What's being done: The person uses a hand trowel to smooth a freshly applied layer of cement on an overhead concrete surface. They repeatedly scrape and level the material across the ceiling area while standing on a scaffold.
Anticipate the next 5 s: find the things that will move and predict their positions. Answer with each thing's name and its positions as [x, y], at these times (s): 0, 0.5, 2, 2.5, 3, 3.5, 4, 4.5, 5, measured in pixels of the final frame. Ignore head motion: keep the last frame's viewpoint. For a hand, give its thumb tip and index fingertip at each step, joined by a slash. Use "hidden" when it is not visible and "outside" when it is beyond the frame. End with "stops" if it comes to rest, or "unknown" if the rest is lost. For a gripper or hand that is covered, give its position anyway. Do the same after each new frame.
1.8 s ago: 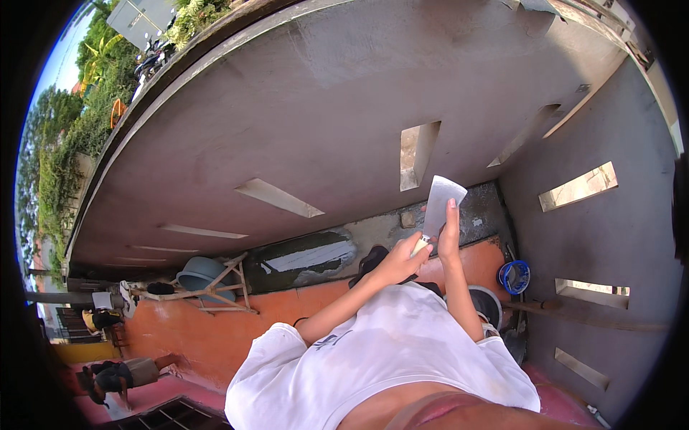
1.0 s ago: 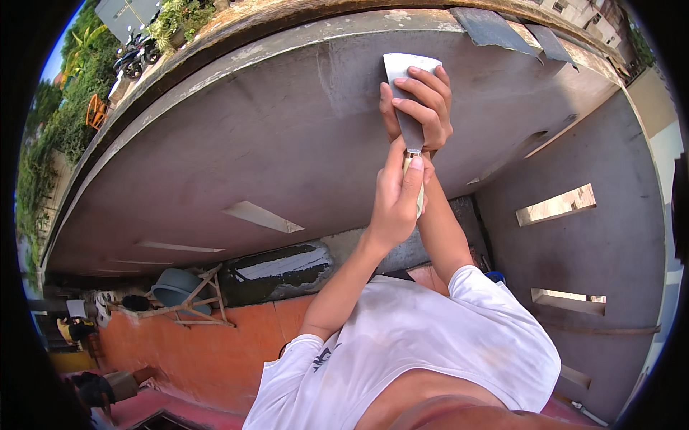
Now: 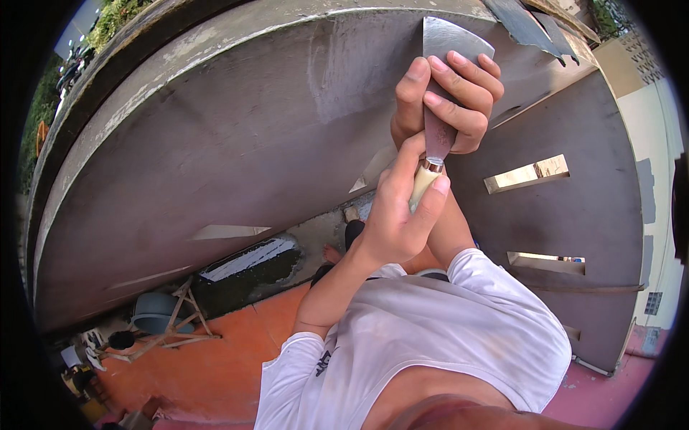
metal scraper with cream handle: [439, 120] [437, 137] [371, 180] [368, 162] [367, 157] [364, 161] [367, 159] [374, 145] [373, 154]
left hand: [440, 184]/[439, 144] [444, 194]/[441, 146] [388, 233]/[379, 191] [378, 210]/[376, 171] [375, 213]/[379, 180] [376, 215]/[378, 178] [389, 220]/[379, 179] [388, 215]/[383, 172] [393, 221]/[385, 176]
right hand: [407, 65]/[430, 102] [410, 76]/[431, 112] [334, 154]/[353, 183] [329, 133]/[352, 165] [323, 133]/[347, 164] [321, 137]/[347, 167] [320, 133]/[347, 163] [326, 116]/[355, 152] [325, 124]/[355, 159]

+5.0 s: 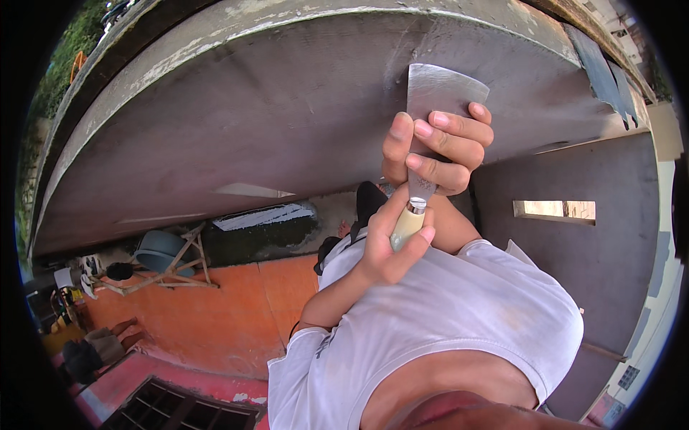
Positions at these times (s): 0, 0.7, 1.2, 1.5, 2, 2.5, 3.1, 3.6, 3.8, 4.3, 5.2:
metal scraper with cream handle: [427, 159] [432, 148] [420, 156] [410, 171] [412, 166] [409, 169] [417, 155] [414, 166] [415, 167] [412, 163] [415, 151]
left hand: [427, 229]/[430, 181] [429, 228]/[434, 177] [422, 222]/[428, 180] [415, 223]/[421, 191] [413, 224]/[418, 187] [414, 225]/[415, 180] [415, 215]/[416, 168] [418, 220]/[422, 179] stops
right hand: [388, 117]/[411, 162] [388, 103]/[414, 152] [380, 119]/[404, 161] [377, 142]/[395, 173] [374, 134]/[394, 169] [378, 138]/[397, 170] [378, 115]/[401, 156] [381, 132]/[402, 168] [379, 129]/[401, 167] [376, 129]/[399, 167] [375, 114]/[398, 157]

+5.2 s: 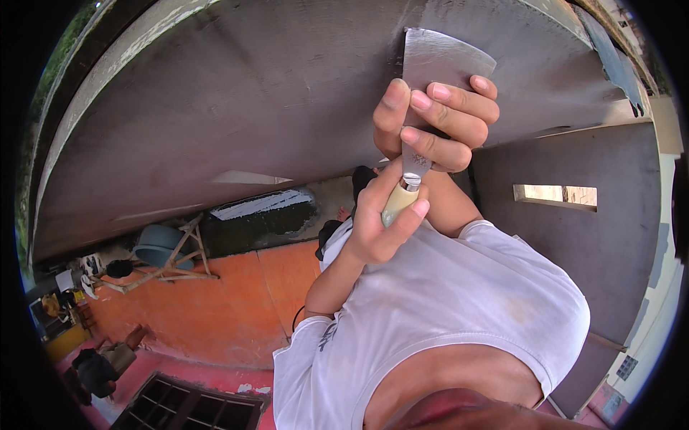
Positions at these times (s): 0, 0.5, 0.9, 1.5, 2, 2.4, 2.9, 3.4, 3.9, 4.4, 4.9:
metal scraper with cream handle: [421, 131] [423, 134] [422, 131] [433, 117] [417, 144] [416, 133] [407, 142] [405, 142] stops
left hand: [419, 202]/[424, 160] [420, 208]/[426, 161] [421, 208]/[423, 151] [425, 204]/[427, 140] [418, 209]/[421, 159] [413, 209]/[420, 158] [409, 212]/[406, 158] [408, 216]/[402, 157] [401, 218]/[393, 154] [405, 213]/[395, 150] [408, 214]/[397, 152]
right hand: [377, 91]/[404, 136] [378, 92]/[404, 138] [378, 85]/[407, 136] [381, 63]/[413, 119] [376, 103]/[403, 145] [365, 88]/[395, 136] [363, 102]/[390, 143] [361, 101]/[389, 145] [351, 98]/[385, 144] stops

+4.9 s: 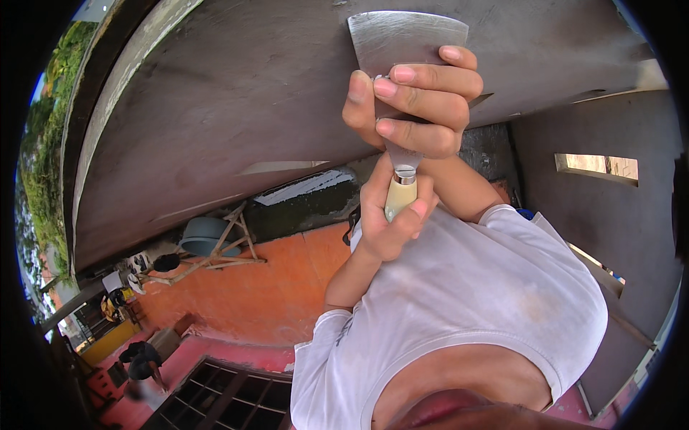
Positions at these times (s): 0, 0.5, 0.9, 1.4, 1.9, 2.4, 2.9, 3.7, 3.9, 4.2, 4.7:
metal scraper with cream handle: [406, 118] [409, 120] [404, 117] [404, 118] [421, 95] [426, 105] [430, 106] [411, 104] [409, 110] [408, 111] [410, 104]
left hand: [422, 200]/[408, 132] [422, 199]/[412, 133] [416, 203]/[408, 132] [418, 203]/[420, 134] [426, 197]/[433, 128] [429, 204]/[440, 144] [433, 204]/[443, 136] [418, 207]/[419, 127] [418, 210]/[420, 133] [410, 211]/[425, 141] [420, 210]/[425, 132]
right hand: [344, 87]/[382, 126] [353, 87]/[388, 126] [344, 82]/[379, 125] [345, 74]/[381, 122] [349, 48]/[391, 108] [362, 60]/[401, 117] [365, 56]/[403, 116] [342, 64]/[378, 117] [343, 72]/[379, 121] [347, 68]/[377, 127] [343, 59]/[381, 117]

